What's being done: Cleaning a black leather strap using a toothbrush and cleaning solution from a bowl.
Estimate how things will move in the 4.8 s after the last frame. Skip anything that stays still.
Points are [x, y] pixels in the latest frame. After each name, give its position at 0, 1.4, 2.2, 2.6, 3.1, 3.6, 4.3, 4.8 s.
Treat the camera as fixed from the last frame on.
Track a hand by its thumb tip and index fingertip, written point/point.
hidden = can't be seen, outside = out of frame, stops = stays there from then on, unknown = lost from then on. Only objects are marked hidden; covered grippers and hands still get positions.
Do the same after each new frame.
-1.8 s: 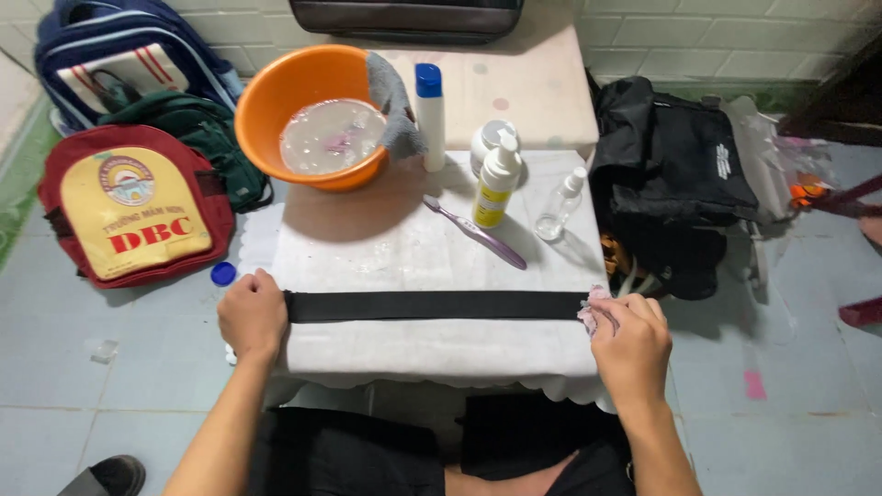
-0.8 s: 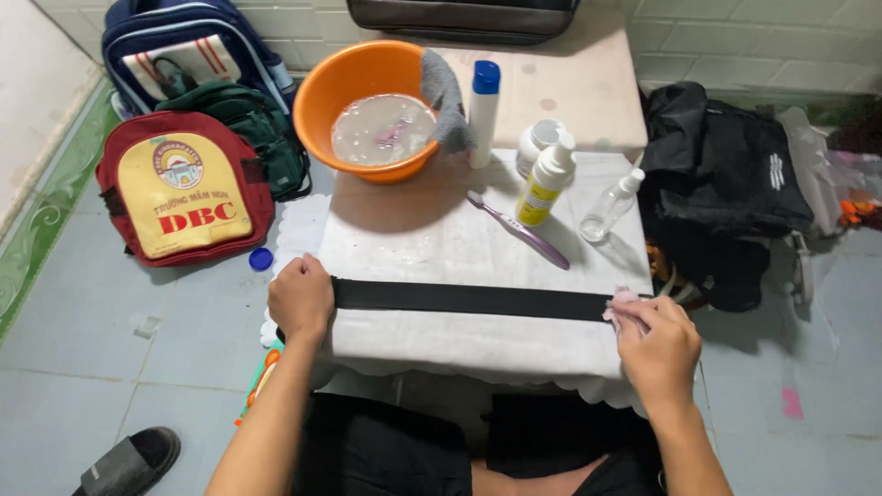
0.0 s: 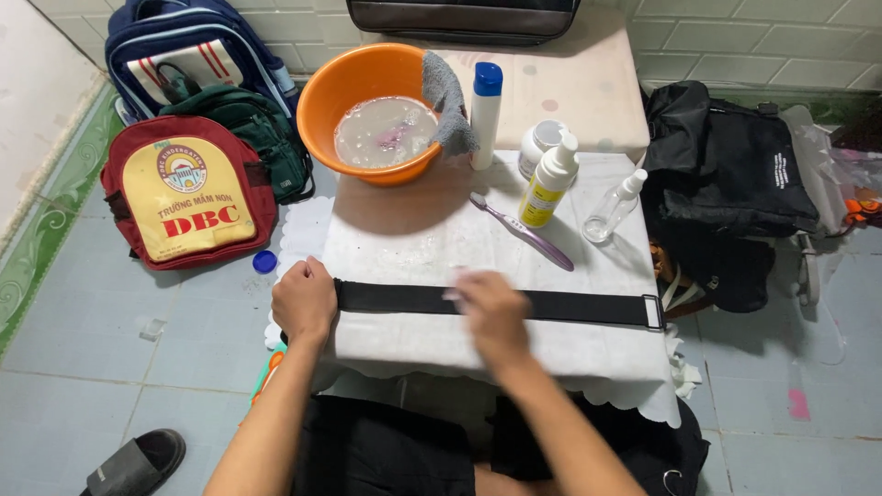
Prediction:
black strap with buckles: [449, 300] [481, 302] [472, 302] [463, 300] [476, 302] [471, 300] [479, 299] [476, 293]
small pink cloth: [456, 291] [358, 275] [520, 299] [613, 305] [346, 298] [560, 303] [351, 294] [596, 315]
right hand: [461, 297]/[451, 294] [355, 285]/[353, 288] [526, 317]/[516, 313] [613, 309]/[608, 309] [361, 304]/[351, 310] [558, 318]/[557, 317] [360, 300]/[351, 309] [594, 323]/[594, 319]

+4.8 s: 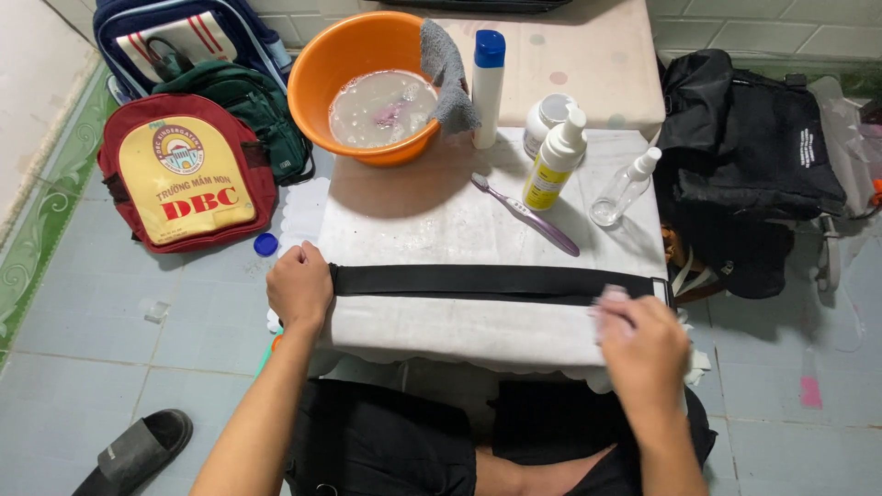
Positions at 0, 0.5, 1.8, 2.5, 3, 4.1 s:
black strap with buckles: [482, 280] [481, 283] [472, 292] [475, 294] [453, 298] [439, 297]
small pink cloth: [609, 306] [519, 289] [558, 302] [568, 310] [467, 304] [453, 300]
left hand: [304, 248]/[314, 280] [307, 249]/[315, 279] [411, 303]/[400, 267] [417, 304]/[397, 277] [416, 308]/[390, 282] [412, 305]/[384, 286]
right hand: [607, 314]/[607, 309] [512, 289]/[515, 280] [546, 318]/[552, 267] [559, 326]/[551, 280] [465, 301]/[465, 280] [449, 301]/[448, 299]

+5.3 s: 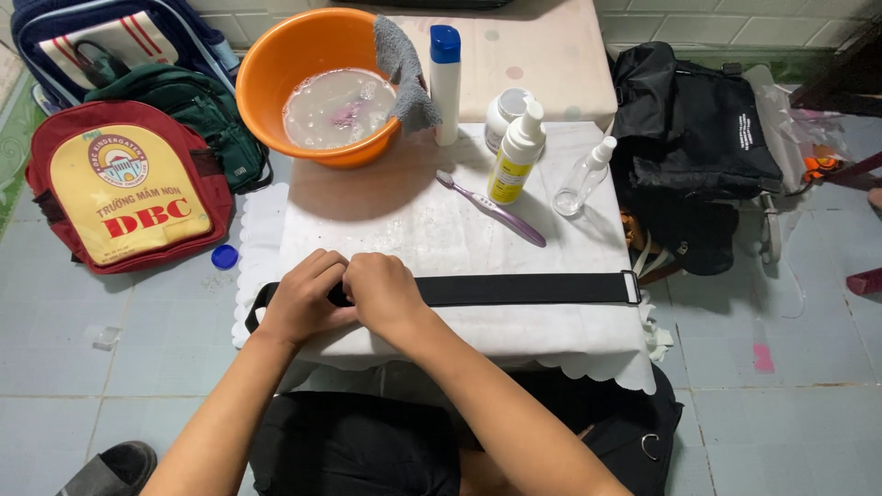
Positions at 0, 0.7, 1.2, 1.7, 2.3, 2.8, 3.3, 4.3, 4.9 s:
black strap with buckles: [444, 291] [444, 290] [448, 289] [447, 288] [466, 289] [447, 290] [445, 291] [448, 288] [460, 295]
small pink cloth: hidden hidden hidden hidden [384, 288] [541, 290] [598, 288] [598, 291] [677, 389]
left hand: [374, 298]/[343, 292] [353, 294]/[342, 289] [350, 301]/[344, 289] [349, 297]/[342, 282] [375, 302]/[344, 284] [379, 304]/[348, 283] [379, 302]/[348, 284] [327, 303]/[307, 263] [309, 314]/[308, 293]
right hand: [353, 297]/[360, 293] [340, 305]/[334, 301] [353, 310]/[336, 318] [322, 289]/[326, 300] [396, 300]/[399, 312] [554, 299]/[555, 293] [629, 300]/[612, 295] [609, 289]/[592, 273] [698, 379]/[681, 355]

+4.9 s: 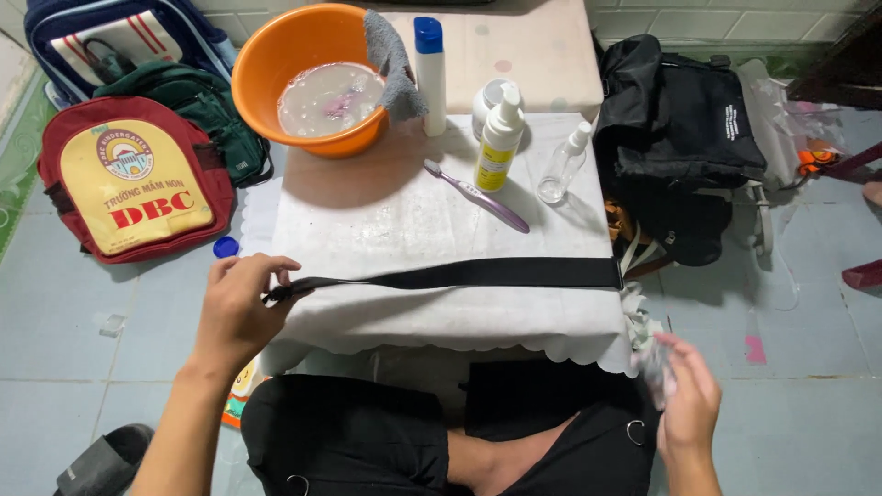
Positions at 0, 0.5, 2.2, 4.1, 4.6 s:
black strap with buckles: [441, 276] [445, 331] [437, 394] [418, 378] [413, 384]
small pink cloth: [653, 369] [498, 445] [753, 408] [647, 363] [623, 366]
left hand: [297, 291]/[296, 270] [291, 344]/[270, 355] unknown
right hand: [673, 359]/[657, 337] [485, 418]/[457, 376] [800, 343]/[776, 311] [652, 318]/[727, 253] [620, 320]/[695, 246]

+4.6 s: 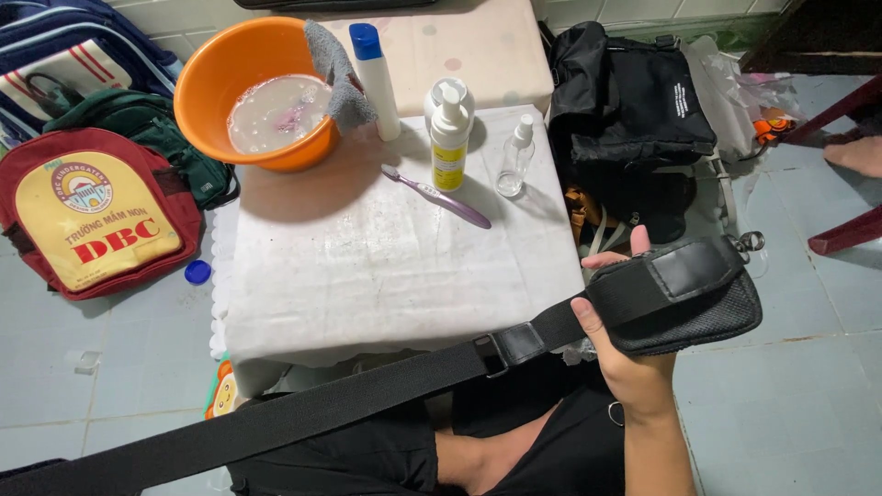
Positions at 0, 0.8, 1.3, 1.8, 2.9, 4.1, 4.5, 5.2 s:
black strap with buckles: [372, 390] [492, 340] [525, 343] [438, 328] [413, 279] [409, 277] stops
small pink cloth: [582, 351] hidden hidden [757, 296] [706, 244] [295, 102] stops
purple toothbrush: [437, 196] [437, 196] [437, 196] [437, 196] [437, 196] [437, 189] [403, 146] [374, 133]
right hand: [576, 306]/[640, 228] [412, 437]/[412, 453] [616, 388]/[605, 392] [756, 261]/[751, 262] [713, 215]/[710, 211] [456, 205]/[459, 184] [413, 172]/[420, 159] [382, 155]/[380, 128]

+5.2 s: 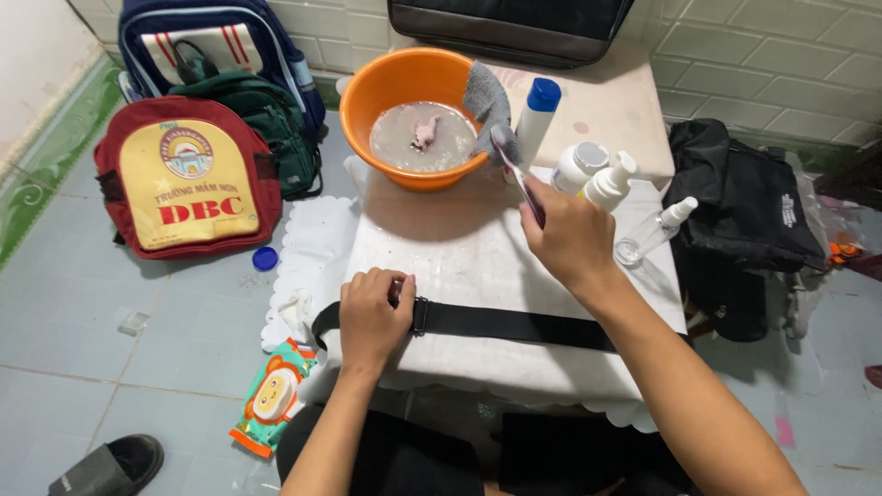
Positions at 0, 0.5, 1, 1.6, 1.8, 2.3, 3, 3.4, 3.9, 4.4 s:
purple toothbrush: [522, 185] [711, 83] [629, 123] [614, 128] [613, 125] [609, 121] [606, 122] [622, 123] [632, 124] [703, 224]
right hand: [524, 207]/[527, 181] [740, 95]/[740, 59] [644, 124]/[650, 114] [633, 122]/[639, 115] [632, 118]/[637, 109] [629, 116]/[627, 108] [621, 117]/[616, 123] [652, 116]/[642, 119] [665, 117]/[659, 119] [783, 278]/[774, 249]

